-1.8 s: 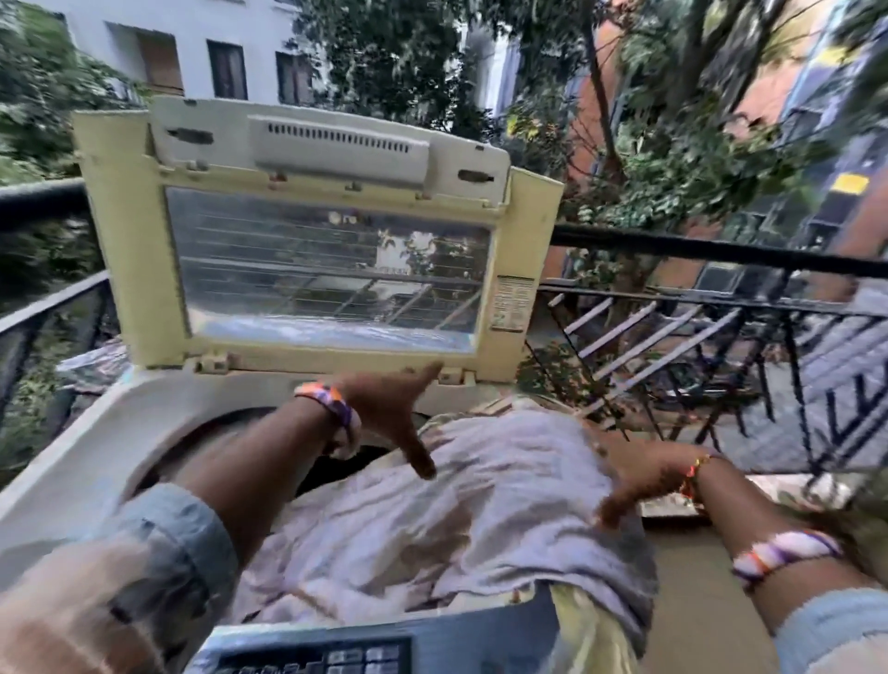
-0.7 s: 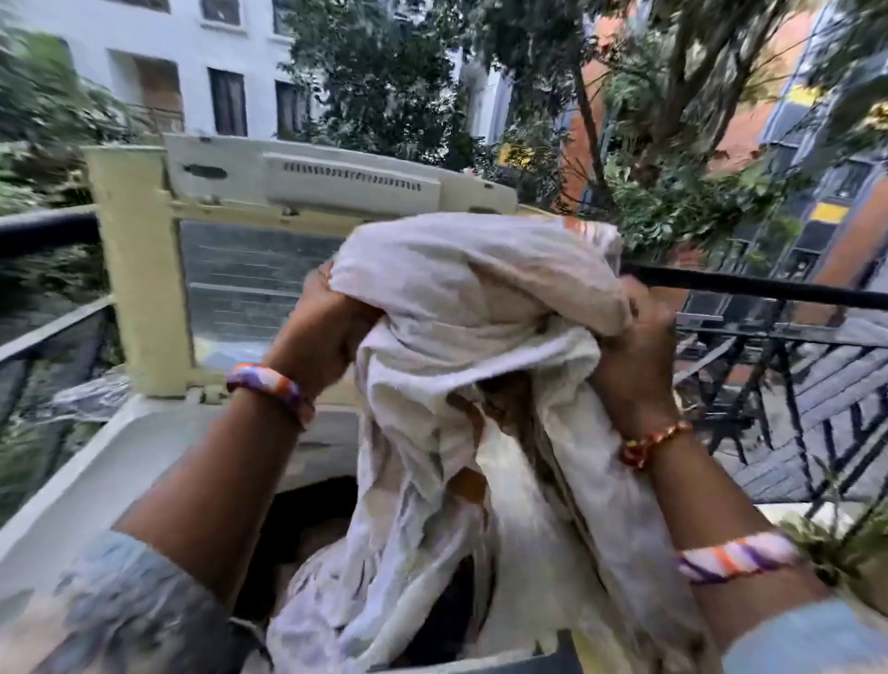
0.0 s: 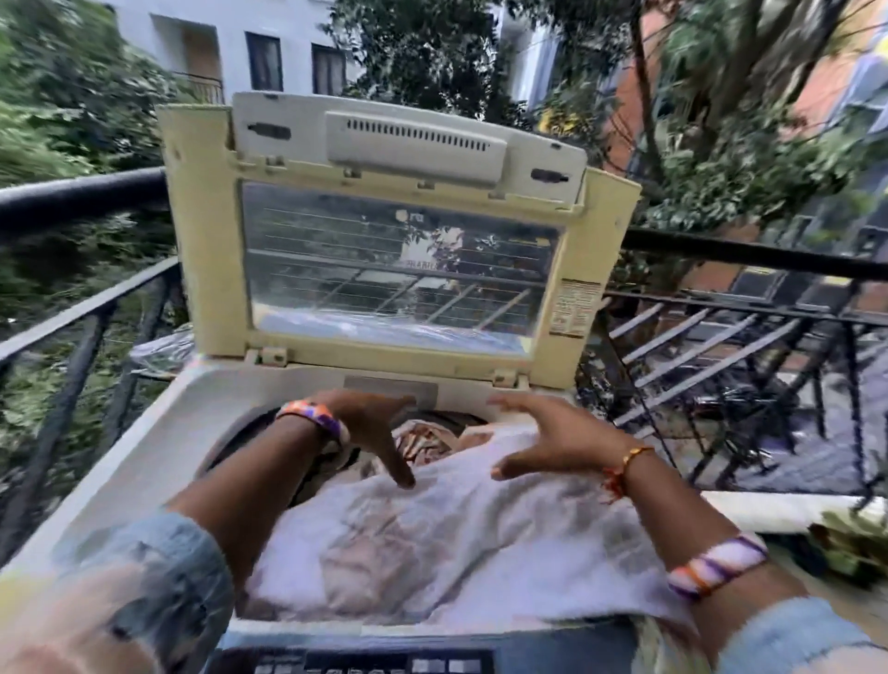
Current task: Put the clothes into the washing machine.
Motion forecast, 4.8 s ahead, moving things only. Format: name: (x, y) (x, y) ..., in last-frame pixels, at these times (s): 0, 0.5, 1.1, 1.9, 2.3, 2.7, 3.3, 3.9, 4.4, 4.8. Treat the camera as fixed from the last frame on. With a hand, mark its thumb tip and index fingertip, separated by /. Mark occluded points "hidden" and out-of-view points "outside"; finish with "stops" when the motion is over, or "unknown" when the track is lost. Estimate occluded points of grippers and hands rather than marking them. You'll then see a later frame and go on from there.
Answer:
white cloth with brown stripes: (451, 542) (544, 556) (580, 545) (434, 448) (441, 525) (502, 512) (552, 421) (424, 506) (441, 506) (449, 464)
left hand: (409, 483)/(420, 406) (573, 542)/(571, 425) (588, 514)/(597, 481) (359, 422)/(341, 390) (420, 467)/(421, 387) (531, 516)/(543, 405) (554, 375)/(568, 345) (404, 469)/(407, 339) (469, 508)/(485, 389) (482, 367)/(468, 347)
right hand: (491, 470)/(479, 393) (659, 555)/(655, 484) (707, 562)/(706, 500) (526, 387)/(537, 411) (523, 469)/(525, 405) (643, 580)/(647, 479) (658, 426)/(644, 400) (416, 475)/(405, 425) (590, 475)/(579, 452) (472, 399)/(472, 341)

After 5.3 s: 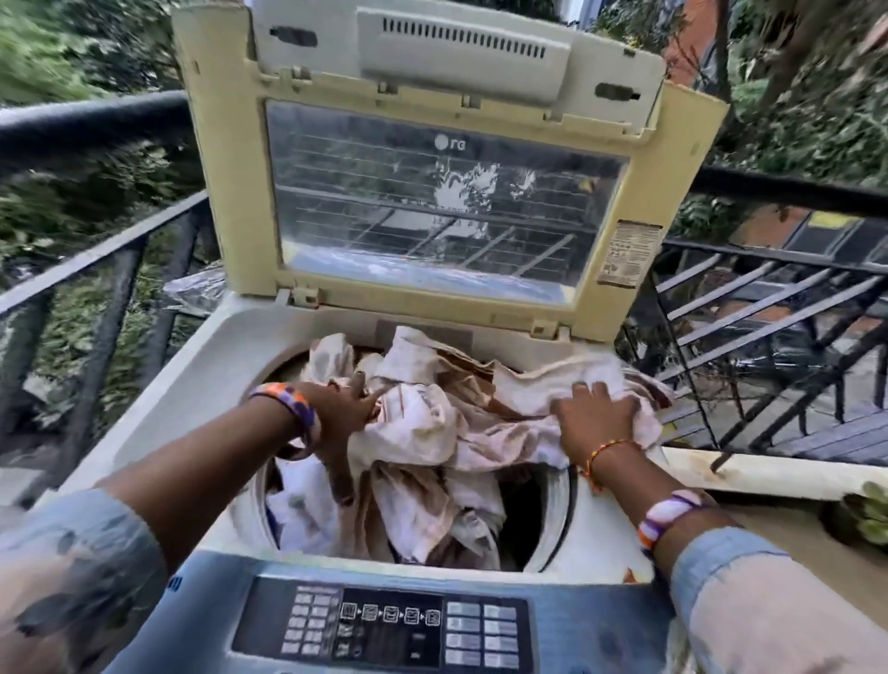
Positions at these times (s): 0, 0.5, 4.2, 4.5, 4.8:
white cloth with brown stripes: (423, 445) (403, 501) (506, 502) stops
rust-orange cloth: hidden hidden (810, 464) (769, 407) (655, 358)
left hand: (375, 503)/(382, 379) (348, 500)/(352, 472) (856, 393)/(880, 407) (834, 334)/(786, 308) unknown
right hand: (564, 421)/(555, 404) (434, 497)/(419, 422) (769, 586)/(770, 538) (801, 499)/(765, 487) (851, 340)/(808, 331)

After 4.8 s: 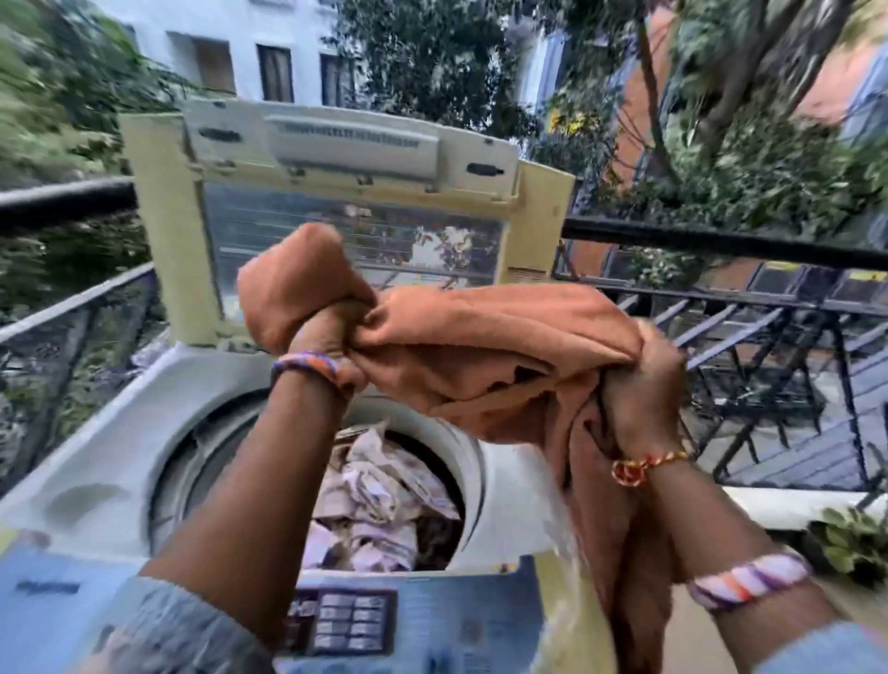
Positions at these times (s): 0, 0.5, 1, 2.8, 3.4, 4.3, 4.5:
rust-orange cloth: (486, 361) (365, 495) (399, 503) (382, 470) (401, 469) (443, 471) (446, 482)
right hand: (618, 333)/(601, 330) (348, 512)/(361, 471) (497, 589)/(512, 421) (373, 526)/(371, 482) (477, 493)/(524, 395) (504, 495)/(565, 437) (497, 489)/(590, 429)

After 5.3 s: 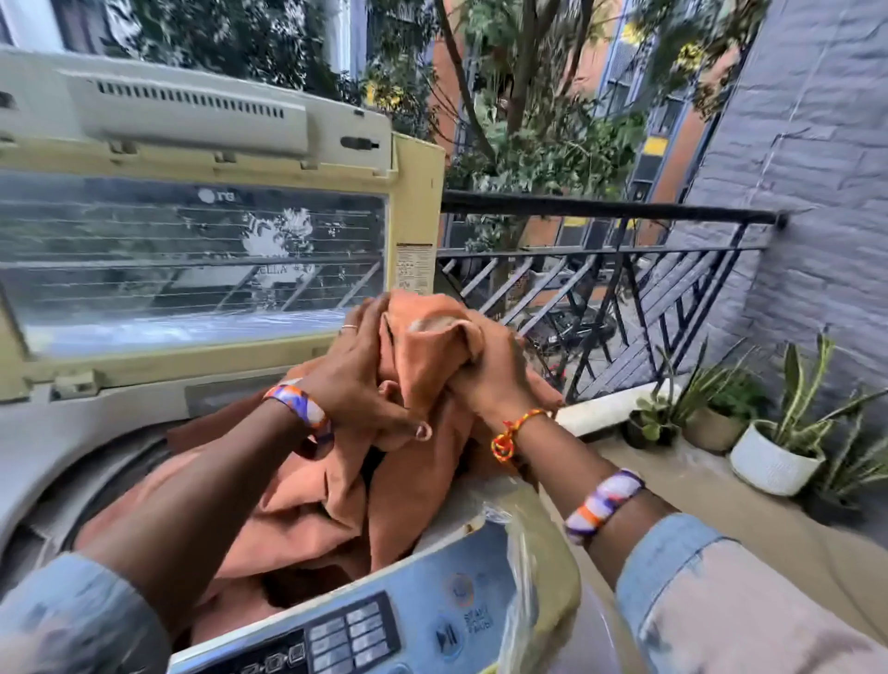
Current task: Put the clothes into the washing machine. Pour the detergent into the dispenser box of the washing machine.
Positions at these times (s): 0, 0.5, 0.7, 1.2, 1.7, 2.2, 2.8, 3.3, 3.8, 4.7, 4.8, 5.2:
rust-orange cloth: (382, 452) (313, 456) (301, 450) (317, 491) (241, 499) (251, 511) (230, 553) (241, 563) (227, 549) (209, 463) stops
left hand: (428, 435)/(403, 306) (301, 359)/(293, 331) (257, 358)/(241, 336) (275, 496)/(277, 423) (304, 401)/(255, 294) (203, 505)/(196, 417) (159, 583)/(203, 472) (181, 594)/(191, 569) (171, 544)/(192, 496) (529, 341)/(516, 330) (596, 361)/(579, 351) (713, 625)/(692, 613)
right hand: (435, 350)/(429, 325) (354, 383)/(333, 319) (423, 402)/(418, 322) (446, 432)/(437, 396) (274, 347)/(245, 305) (415, 410)/(412, 390) (248, 569)/(237, 454) (265, 562)/(256, 531) (259, 537)/(236, 487) (539, 343)/(518, 334) (595, 365)/(574, 354) (725, 592)/(705, 571)

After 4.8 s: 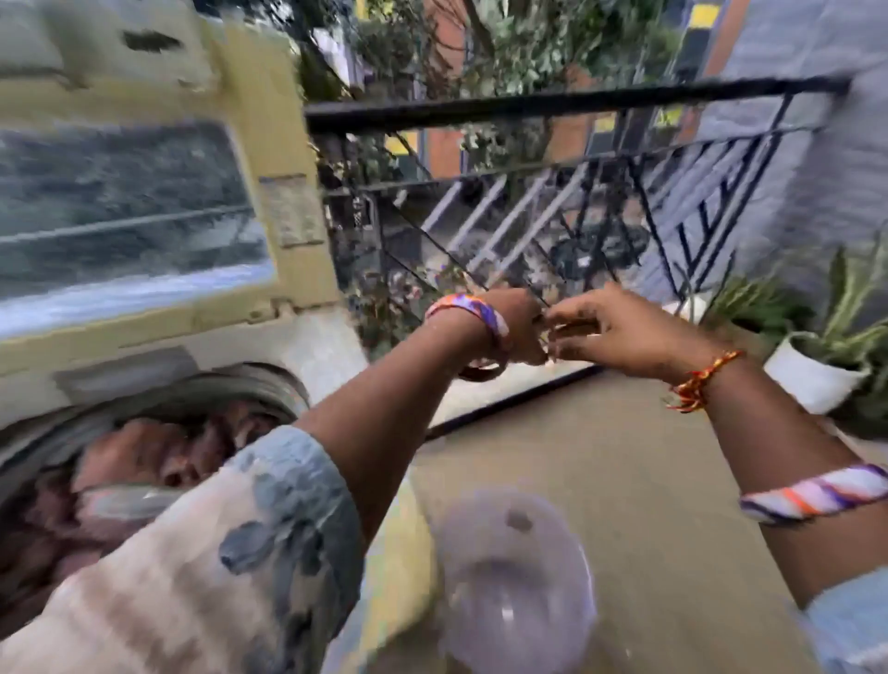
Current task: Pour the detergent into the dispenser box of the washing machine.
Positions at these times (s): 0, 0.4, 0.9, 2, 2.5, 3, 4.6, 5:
small yellow bowl: hidden outside outside (704, 514) (450, 334) (156, 406) (73, 419) (61, 416)
pink plastic spoon: hidden outside outside (739, 540) (506, 312) (210, 379) (164, 407) (155, 403)
grey detergent dispenser drawer: (128, 375) (128, 375) (128, 375) (128, 375) (128, 375) hidden (178, 378) (178, 388)
left hand: (549, 346)/(536, 333) (716, 635)/(695, 617) outside (658, 477)/(663, 499) (382, 293)/(406, 329) (74, 377)/(121, 404) (3, 415)/(47, 445) outside/(38, 442)
right hand: (548, 351)/(523, 338) (734, 597)/(713, 573) outside (768, 557)/(778, 565) (552, 305)/(532, 308) (243, 362)/(232, 365) (156, 432)/(188, 402) unknown

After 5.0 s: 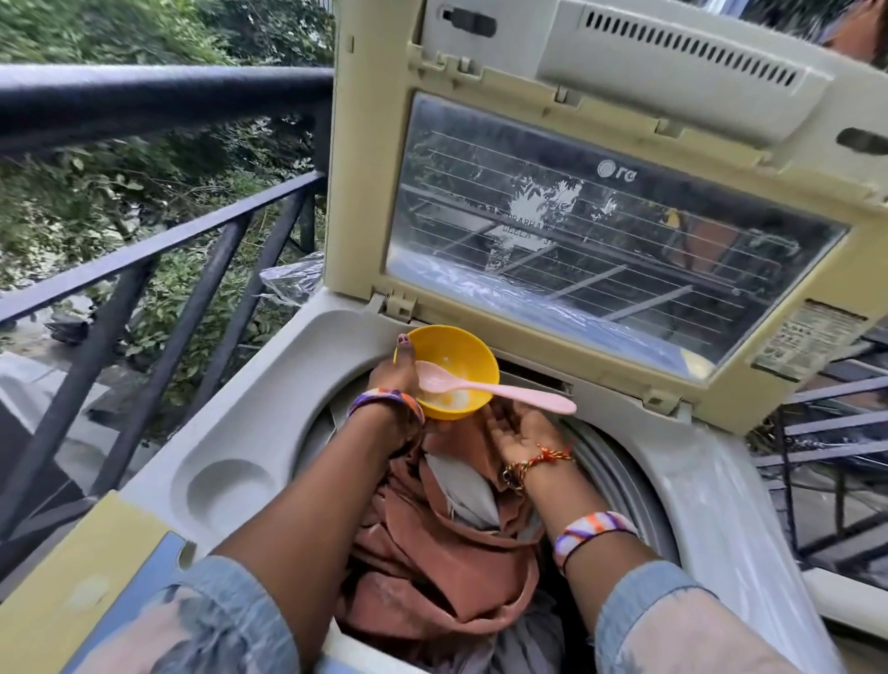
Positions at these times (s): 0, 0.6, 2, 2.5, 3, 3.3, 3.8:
small yellow bowl: (450, 371) (441, 357) (424, 318) (428, 324) (427, 329) (442, 339) (445, 336)
pink plastic spoon: (493, 389) (487, 369) (460, 335) (466, 366) (538, 350) (585, 391) (562, 383)
grey detergent dispenser drawer: (523, 390) (515, 402) (522, 426) stops
left hand: (404, 336)/(402, 369) (394, 326)/(393, 353) (375, 307)/(395, 304) (392, 310)/(390, 295) (391, 312)/(389, 300) (402, 317)/(405, 316) (406, 315)/(404, 302)

